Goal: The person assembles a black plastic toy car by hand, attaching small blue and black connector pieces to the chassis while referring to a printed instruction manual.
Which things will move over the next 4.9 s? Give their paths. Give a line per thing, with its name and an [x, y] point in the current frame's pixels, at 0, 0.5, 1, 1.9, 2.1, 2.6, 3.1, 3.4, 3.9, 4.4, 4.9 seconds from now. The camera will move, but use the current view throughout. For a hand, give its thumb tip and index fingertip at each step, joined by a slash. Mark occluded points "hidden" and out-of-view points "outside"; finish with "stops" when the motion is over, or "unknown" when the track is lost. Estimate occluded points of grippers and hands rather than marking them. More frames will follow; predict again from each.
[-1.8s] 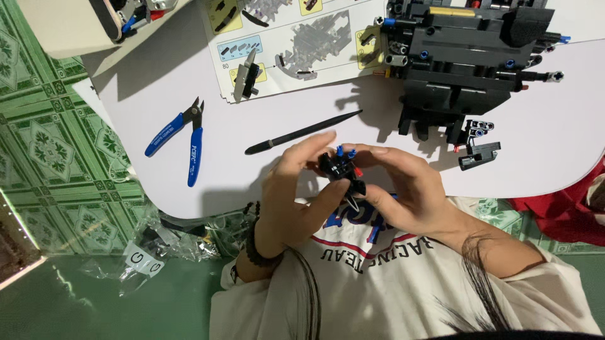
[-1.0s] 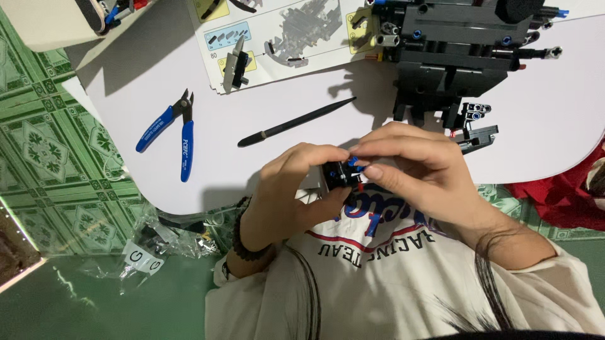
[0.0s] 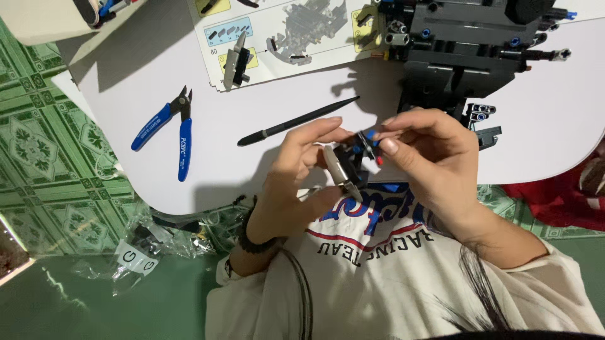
small black and silver brick sub-assembly with blue pins: [350, 161] [354, 160] [368, 128] [443, 151] [450, 155] [477, 128] [488, 127] [494, 142] [487, 140] [498, 143] [498, 137]
black toy car chassis: [462, 49] [462, 49] [462, 49] [530, 18] [553, 7] outside outside outside [595, 6] [590, 9] [587, 5]
left hand: [341, 187]/[333, 124] [323, 173]/[347, 129] [371, 126]/[374, 109] [448, 130]/[476, 117] [454, 134]/[480, 121] [482, 128]/[493, 111] [502, 128]/[505, 110] [503, 143]/[515, 128] [518, 133]/[511, 132] [529, 136]/[515, 129] [507, 136]/[505, 121]
right hand: [385, 144]/[389, 127] [390, 154]/[403, 146] [470, 134]/[523, 100] [570, 184]/[568, 57] [576, 117]/[551, 71] [544, 117]/outside [568, 115]/outside [554, 119]/outside [531, 121]/outside [523, 123]/outside [527, 119]/outside

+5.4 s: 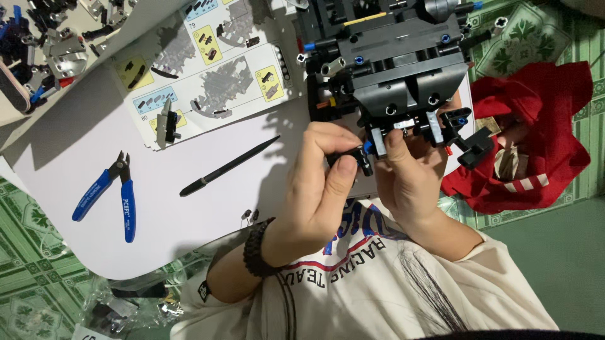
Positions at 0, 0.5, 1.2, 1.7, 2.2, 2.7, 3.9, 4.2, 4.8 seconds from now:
small black and silver brick sub-assembly with blue pins: [350, 159] [350, 161] [351, 155] [344, 155] [350, 156] [365, 167] [374, 172] [371, 173] [343, 168]
black toy car chassis: [401, 57] [399, 59] [416, 55] [418, 50] [413, 49] [405, 54] [430, 52] [422, 56] [404, 69]
left hand: [344, 161]/[352, 146] [345, 162]/[353, 147] [352, 154]/[364, 140] [351, 149]/[364, 142] [356, 152]/[369, 142] [374, 162]/[380, 151] [382, 170]/[386, 158] [367, 171]/[371, 142] [341, 171]/[337, 138]
right hand: [391, 133]/[430, 95] [393, 133]/[417, 96] [405, 129]/[435, 97] [410, 125]/[409, 117] [407, 128]/[433, 87] [397, 128]/[417, 97] [424, 120]/[423, 97] [415, 123]/[421, 96] [395, 128]/[400, 104]

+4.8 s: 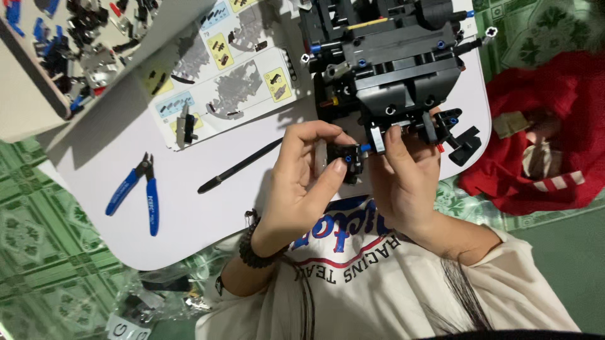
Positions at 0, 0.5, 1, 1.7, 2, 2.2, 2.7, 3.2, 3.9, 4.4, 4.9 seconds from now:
small black and silver brick sub-assembly with blue pins: [341, 161] [338, 157] [332, 157] [335, 162] [331, 156] [333, 155] [342, 154] [351, 165] [372, 152] [343, 132] [342, 160]
black toy car chassis: [399, 60] [404, 58] [398, 58] [395, 56] [399, 53] [398, 52] [402, 54] [403, 58] [418, 56] [441, 45] [430, 33]
left hand: [339, 163]/[335, 132] [341, 162]/[348, 141] [332, 162]/[341, 139] [327, 164]/[350, 147] [329, 161]/[350, 125] [335, 160]/[343, 113] [341, 156]/[357, 112] [346, 167]/[362, 141] [360, 163]/[362, 140] [333, 140]/[343, 115] [348, 184]/[344, 136]
right hand: [391, 120]/[397, 96] [396, 126]/[412, 93] [396, 130]/[425, 92] [392, 128]/[415, 90] [396, 126]/[422, 89] [397, 126]/[414, 95] [399, 126]/[408, 96] [399, 127]/[403, 103] [418, 134]/[418, 151] [446, 141]/[450, 131] [421, 155]/[455, 110]

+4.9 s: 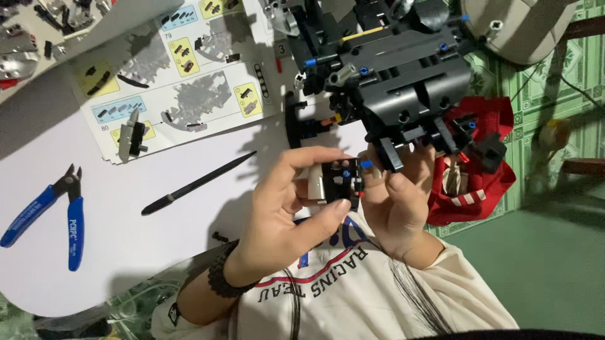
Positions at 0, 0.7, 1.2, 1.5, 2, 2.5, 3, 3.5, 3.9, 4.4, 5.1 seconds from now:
small black and silver brick sub-assembly with blue pins: [337, 182] [351, 183] [352, 192] [353, 193] [339, 188] [344, 191] [345, 197] [347, 197] [354, 196] [356, 196] [352, 190]
black toy car chassis: [399, 72] [396, 74] [393, 76] [392, 78] [392, 76] [393, 77] [390, 77] [386, 78] [390, 79] [390, 81] [386, 87]
left hand: [344, 206]/[339, 160] [356, 190]/[354, 162] [355, 199]/[354, 170] [353, 198]/[353, 172] [340, 192]/[334, 159] [353, 213]/[347, 169] [363, 233]/[349, 164] [364, 227]/[353, 160] [363, 217]/[361, 164] [362, 206]/[368, 171] [356, 198]/[358, 168]
right hand: [390, 177]/[416, 139] [405, 172]/[412, 146] [398, 169]/[401, 148] [396, 169]/[397, 155] [396, 172]/[409, 151] [398, 169]/[399, 161] [395, 167]/[400, 152] [394, 170]/[398, 153] [400, 170]/[404, 158] [398, 171]/[401, 158] [381, 173]/[367, 150]

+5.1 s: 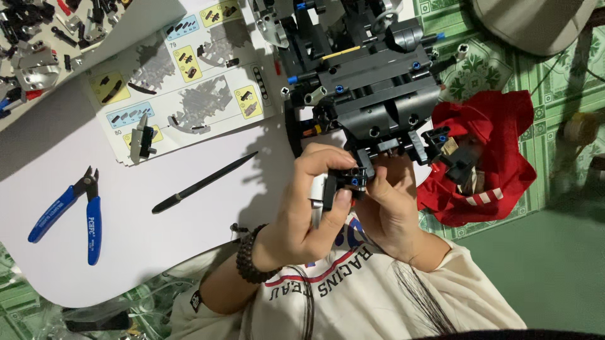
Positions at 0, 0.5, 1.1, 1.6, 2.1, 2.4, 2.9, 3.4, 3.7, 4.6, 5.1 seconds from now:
small black and silver brick sub-assembly with blue pins: [338, 186] [333, 194] [317, 195] [315, 204] [301, 186] [300, 190] [300, 195] [300, 207] [303, 208] [305, 199] [310, 211]
black toy car chassis: [376, 85] [372, 82] [353, 94] [355, 92] [358, 91] [363, 88] [365, 87] [357, 95] [352, 95] [360, 95] [367, 96]
left hand: [342, 194]/[345, 165] [340, 196]/[339, 174] [327, 201]/[320, 180] [347, 205]/[314, 177] [322, 205]/[301, 157] [318, 208]/[304, 158] [320, 212]/[302, 169] [314, 218]/[304, 186] [311, 217]/[309, 189] [315, 210]/[310, 182] [319, 217]/[314, 197]
right hand: [373, 170]/[360, 148] [369, 171]/[352, 146] [349, 182]/[332, 156] [346, 182]/[340, 180] [360, 160]/[342, 138] [365, 169]/[349, 147] [361, 172]/[353, 153] [350, 172]/[333, 158] [342, 172]/[327, 168] [355, 171]/[350, 168] [372, 177]/[350, 185]

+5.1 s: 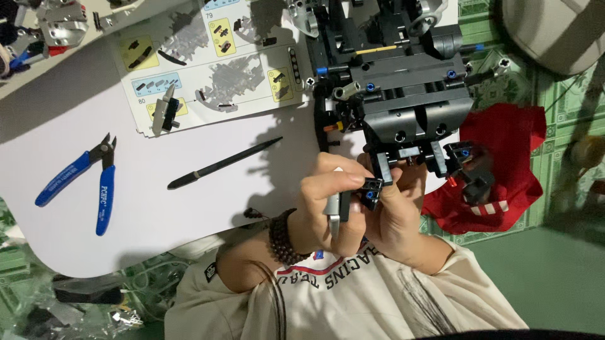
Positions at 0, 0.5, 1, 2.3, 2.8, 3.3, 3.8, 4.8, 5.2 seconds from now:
small black and silver brick sub-assembly with blue pins: [353, 197] [337, 167] [334, 168] [355, 196] [354, 200] [344, 205] [338, 205] [317, 206] [301, 196]
black toy car chassis: [409, 89] [422, 84] [435, 80] [404, 91] [394, 93] [380, 89] [369, 90] [364, 92] [365, 92]
left hand: [360, 204]/[360, 183] [345, 173]/[338, 146] [344, 169]/[339, 145] [368, 199]/[356, 179] [364, 205]/[362, 185] [372, 215]/[346, 186] [353, 207]/[346, 180] [348, 214]/[318, 182] [330, 214]/[310, 171]
right hand: [403, 172]/[379, 178] [408, 172]/[402, 163] [425, 167]/[408, 144] [393, 170]/[372, 172] [390, 173]/[373, 182] [374, 184]/[371, 182] [363, 172]/[382, 140] [357, 175]/[359, 153] [354, 177]/[364, 134]

